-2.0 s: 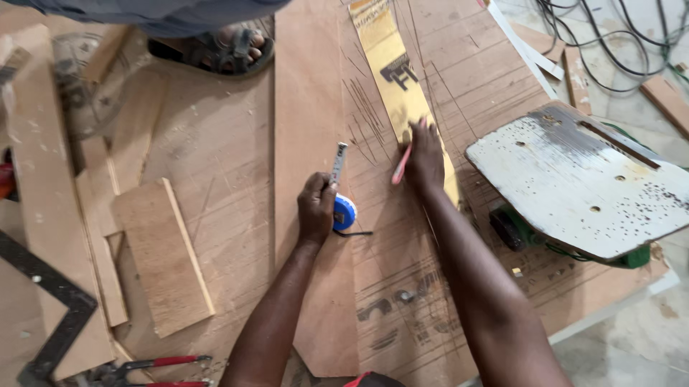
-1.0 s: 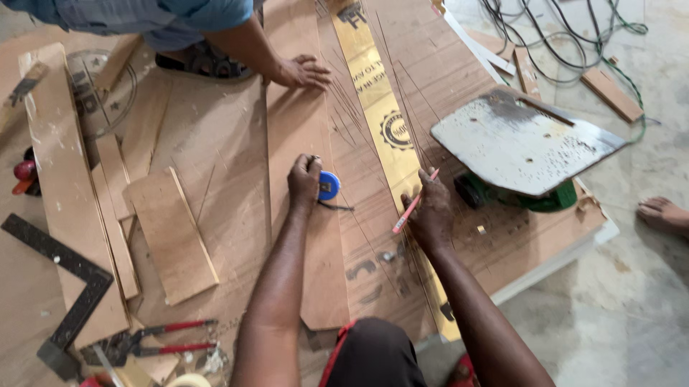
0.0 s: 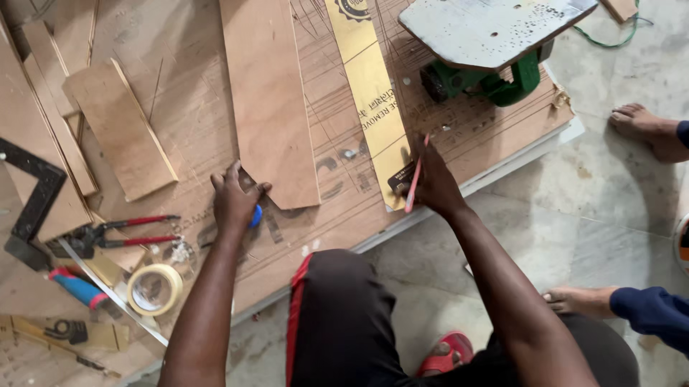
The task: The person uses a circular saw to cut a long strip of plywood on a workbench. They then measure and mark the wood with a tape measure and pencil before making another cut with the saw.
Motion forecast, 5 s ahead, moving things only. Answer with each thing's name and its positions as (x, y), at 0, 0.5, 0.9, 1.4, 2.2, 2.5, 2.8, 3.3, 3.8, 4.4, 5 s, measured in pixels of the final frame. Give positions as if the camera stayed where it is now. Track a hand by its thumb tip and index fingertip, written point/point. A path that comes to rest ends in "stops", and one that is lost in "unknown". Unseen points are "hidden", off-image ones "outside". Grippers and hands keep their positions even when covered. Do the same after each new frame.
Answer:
blue tape measure: (254, 216) (299, 205) (335, 203) (339, 202) (340, 199) (340, 201) (340, 202) (340, 202) (338, 200) (338, 200) (336, 195)
pink pencil: (417, 175) (450, 186) (447, 204) (440, 202) (443, 203) (441, 207) (443, 209) (444, 211) (446, 210) (446, 207) (450, 197)
gold printed laminate strip: (369, 91) (405, 84) (418, 81) (420, 79) (433, 78) (432, 75) (432, 74) (431, 58) (433, 71) (442, 85) (464, 139)
long plywood plank with cut corner: (269, 97) (321, 94) (345, 96) (348, 98) (350, 94) (347, 91) (347, 91) (347, 71) (350, 85) (350, 97) (356, 138)
left hand: (269, 185)/(233, 159) (318, 180)/(292, 153) (350, 177)/(313, 148) (350, 176)/(316, 151) (352, 176)/(319, 150) (351, 175)/(320, 150) (351, 177)/(320, 152) (352, 176)/(321, 149) (349, 175)/(320, 148) (348, 174)/(318, 150) (345, 168)/(316, 141)
right hand: (400, 194)/(415, 140) (409, 183)/(429, 151) (404, 195)/(415, 171) (402, 198)/(413, 175) (405, 195)/(412, 174) (403, 195)/(407, 176) (404, 196)/(409, 176) (406, 197)/(408, 178) (405, 196)/(408, 177) (403, 197)/(408, 178) (404, 193)/(413, 171)

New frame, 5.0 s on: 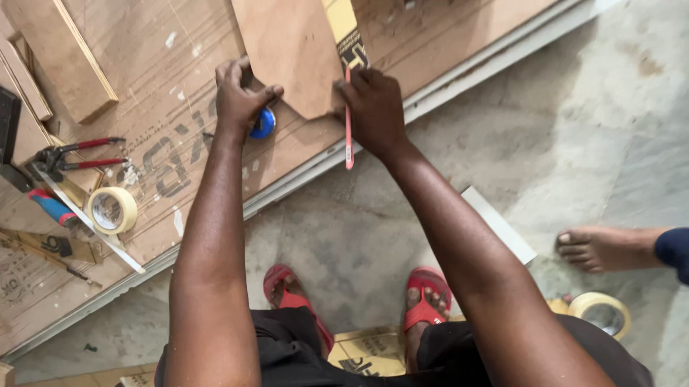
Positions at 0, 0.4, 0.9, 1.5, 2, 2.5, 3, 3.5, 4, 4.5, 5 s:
blue tape measure: (263, 124) (265, 126) (265, 124) (258, 122) (201, 100) (174, 88) stops
pink pencil: (348, 118) (349, 121) (349, 120) (348, 121) (347, 118) outside (105, 24) stops
gold printed laminate strip: (346, 32) (346, 34) (344, 26) (339, 20) outside outside stops
long plywood plank with cut corner: (289, 54) (289, 54) (288, 45) (283, 39) (274, 13) outside outside outside outside outside outside
green circular saw: outside outside outside outside outside outside outside outside outside outside (338, 63)
left hand: (283, 93)/(252, 63) (284, 91)/(254, 62) (284, 91)/(255, 63) (284, 93)/(250, 64) (232, 59)/(201, 31) (284, 66)/(271, 6) (301, 74)/outside (294, 73)/outside (300, 76)/outside (304, 71)/outside (302, 56)/outside
right hand: (337, 118)/(339, 89) (337, 114)/(341, 86) (334, 115)/(340, 88) (336, 114)/(339, 86) (339, 115)/(340, 84) outside outside outside outside outside (376, 51)/(390, 42)

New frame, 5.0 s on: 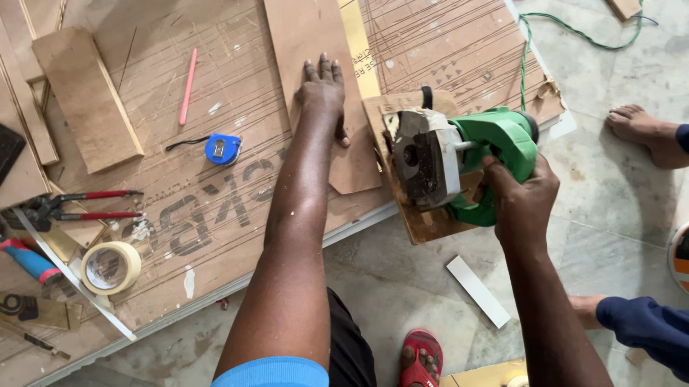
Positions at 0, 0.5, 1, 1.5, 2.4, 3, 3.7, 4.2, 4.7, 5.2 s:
long plywood plank with cut corner: (315, 70) (317, 84) (322, 86) (324, 84) (320, 82) (322, 84) (321, 82) stops
green circular saw: (452, 161) (444, 179) (444, 188) (443, 184) (441, 185) (441, 183) (437, 174) (434, 166) (430, 160) (431, 156)
left hand: (340, 129)/(333, 57) (340, 129)/(338, 58) (343, 127)/(341, 57) (345, 127)/(342, 55) (344, 115)/(340, 55) (344, 118)/(341, 55) (343, 121)/(340, 55) (342, 134)/(339, 60) stops
right hand: (487, 159)/(494, 153) (453, 203)/(462, 186) (454, 229)/(454, 206) (448, 213)/(452, 208) (445, 216)/(452, 211) (449, 215)/(448, 212) (446, 207)/(443, 205) (440, 196)/(440, 193) (437, 187)/(435, 186) (437, 182)/(435, 179)

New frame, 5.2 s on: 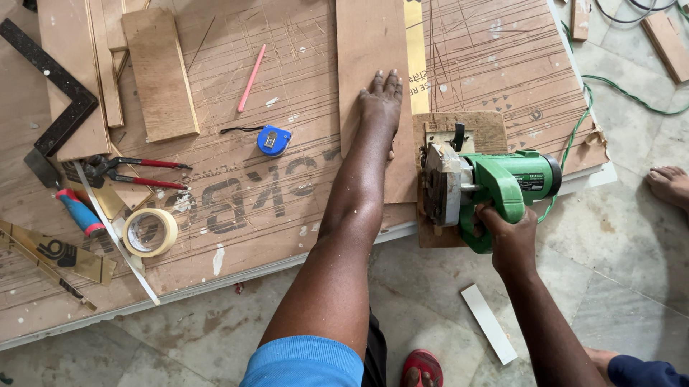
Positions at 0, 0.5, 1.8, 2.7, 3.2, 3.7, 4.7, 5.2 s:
long plywood plank with cut corner: (375, 90) (375, 93) (376, 92) (375, 92) (374, 91) (374, 89) (378, 77) (379, 70)
green circular saw: (481, 183) (480, 179) (480, 135) (478, 107) (479, 100) (477, 93) (483, 75) (481, 68)
left hand: (385, 143)/(399, 75) (386, 144)/(400, 79) (386, 155)/(400, 76) (388, 154)/(399, 73) (386, 154)/(398, 74) (387, 158)/(399, 77) (397, 141)/(395, 73) (396, 128)/(395, 58)
right hand: (482, 209)/(480, 205) (481, 203)/(478, 201) (479, 154)/(478, 152) (476, 120)/(474, 120) (473, 112)/(472, 110) (471, 105)/(471, 102) (475, 85)/(475, 83) (473, 77)/(475, 75)

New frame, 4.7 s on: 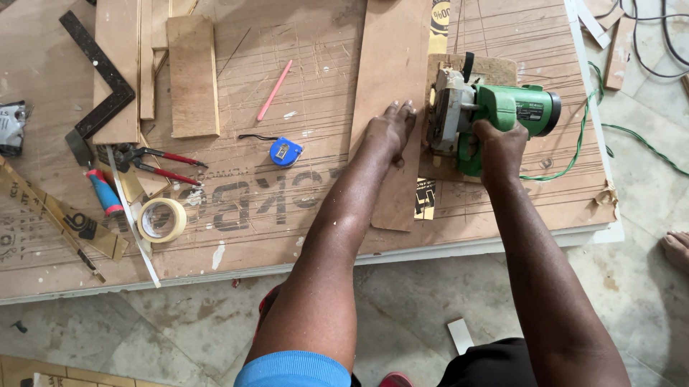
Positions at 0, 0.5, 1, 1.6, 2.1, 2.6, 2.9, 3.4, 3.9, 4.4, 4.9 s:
long plywood plank with cut corner: (389, 102) (390, 96) (389, 92) (390, 88) (393, 76) (395, 70) (395, 68) (394, 65) (394, 70) stops
green circular saw: (484, 115) (485, 108) (482, 101) (482, 97) (486, 92) (487, 88) (487, 86) (487, 78) (486, 72) (488, 61) (489, 41)
left hand: (399, 166)/(406, 101) (399, 153)/(408, 86) (396, 156)/(410, 76) (393, 159)/(413, 78) (404, 140)/(407, 72) (402, 146)/(406, 85) (403, 146)/(414, 79) (402, 110)/(413, 69) (397, 111)/(426, 31) stops
right hand: (475, 123)/(477, 122) (476, 116)/(478, 113) (475, 110)/(477, 108) (473, 107)/(476, 104) (477, 102)/(479, 101) (476, 102)/(479, 100) (476, 100)/(479, 99) (476, 94)/(480, 93) (477, 89)/(480, 89) (480, 74)/(481, 74) (480, 52)/(482, 52)

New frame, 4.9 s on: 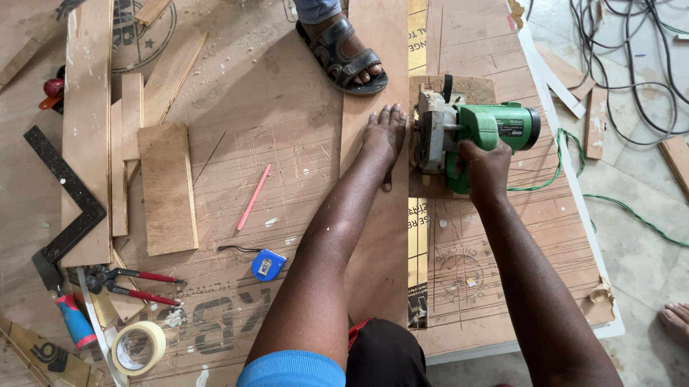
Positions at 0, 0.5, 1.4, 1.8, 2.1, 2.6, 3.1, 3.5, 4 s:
green circular saw: (468, 132) (469, 118) (469, 103) (473, 89) (474, 80) (469, 68) (474, 57) (473, 48) (471, 42)
left hand: (383, 190)/(404, 110) (386, 187)/(403, 113) (386, 137)/(394, 90) (389, 121)/(396, 52) (389, 115)/(393, 43) (386, 117)/(395, 39) (384, 119)/(398, 43) (381, 120)/(398, 45) (379, 109)/(395, 50)
right hand: (460, 142)/(462, 142) (460, 128)/(463, 125) (461, 108)/(463, 106) (463, 97)/(465, 95) (466, 87)/(467, 85) (459, 73)/(461, 71) (459, 60)/(461, 61) (459, 49)/(460, 51) (459, 44)/(459, 46)

